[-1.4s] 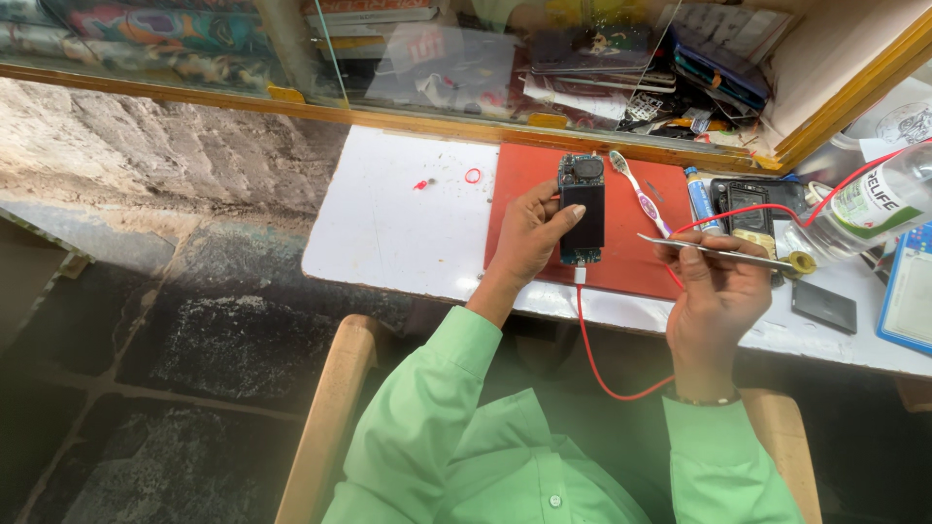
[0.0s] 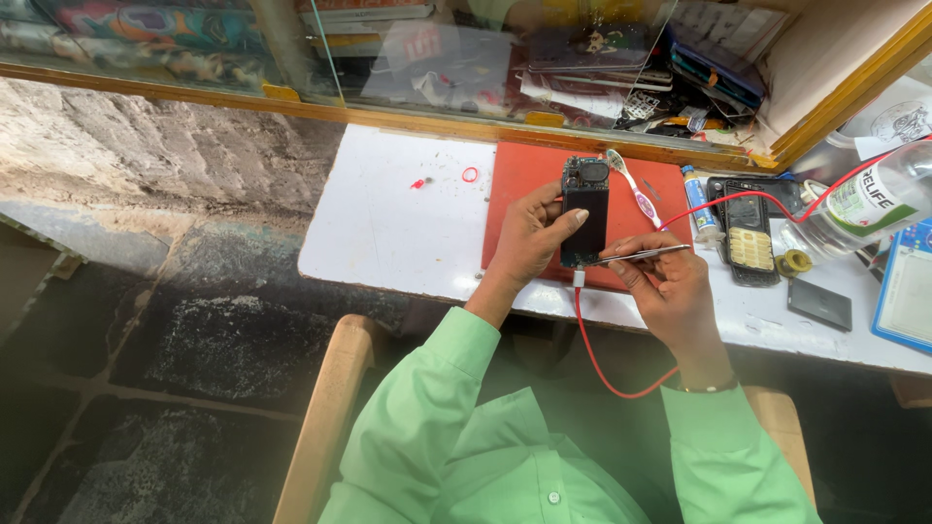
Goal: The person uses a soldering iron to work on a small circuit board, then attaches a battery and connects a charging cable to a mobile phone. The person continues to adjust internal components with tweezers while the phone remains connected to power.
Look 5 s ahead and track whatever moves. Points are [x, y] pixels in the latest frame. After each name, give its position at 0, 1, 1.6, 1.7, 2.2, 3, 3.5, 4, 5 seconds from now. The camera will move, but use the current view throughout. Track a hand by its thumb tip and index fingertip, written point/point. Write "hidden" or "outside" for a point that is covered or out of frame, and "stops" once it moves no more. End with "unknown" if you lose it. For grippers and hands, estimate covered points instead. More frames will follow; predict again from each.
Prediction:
metal tweezers: [641, 256] [657, 258] [650, 266] stops
right hand: [619, 263]/[625, 251] [633, 261]/[653, 251] [623, 267]/[640, 254] stops

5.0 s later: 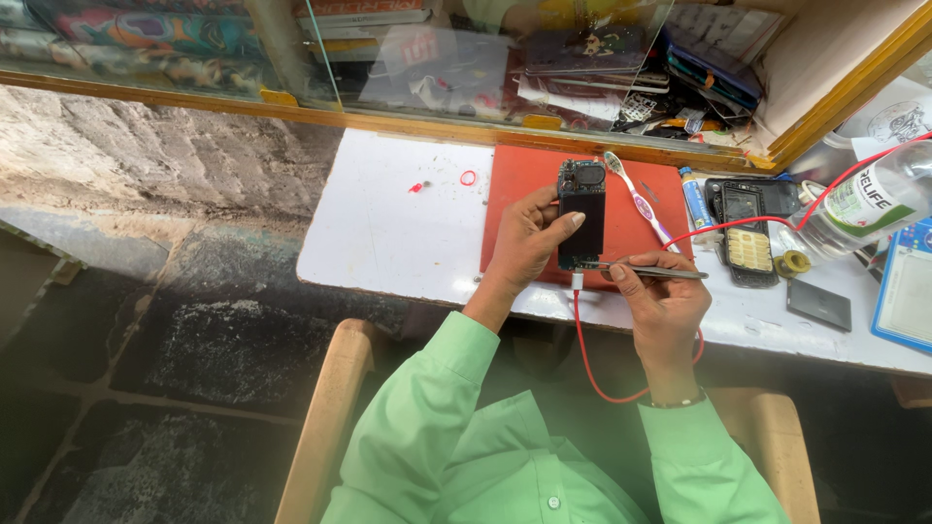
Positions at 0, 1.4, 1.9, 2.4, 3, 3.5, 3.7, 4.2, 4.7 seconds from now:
black phone circuit board with screen: [581, 215] [583, 215] [582, 215] [591, 224] [597, 232] [597, 231] [599, 232] [581, 214] [563, 217]
metal tweezers: [647, 271] [649, 272] [648, 270] [664, 286] [672, 295] [673, 295] [674, 296] [768, 298] [821, 345]
left hand: [579, 216]/[584, 190] [578, 217]/[549, 152] [577, 217]/[548, 151] [586, 232]/[550, 152] [593, 240]/[557, 158] [595, 238]/[557, 158] [595, 240]/[557, 159] [575, 216]/[543, 151] [566, 212]/[553, 192]
right hand: [620, 270]/[637, 259] [621, 271]/[639, 259] [621, 271]/[639, 261] [633, 285]/[651, 274] [639, 295]/[657, 284] [640, 294]/[658, 283] [640, 294]/[658, 282] [748, 295]/[747, 289] [836, 342]/[788, 343]

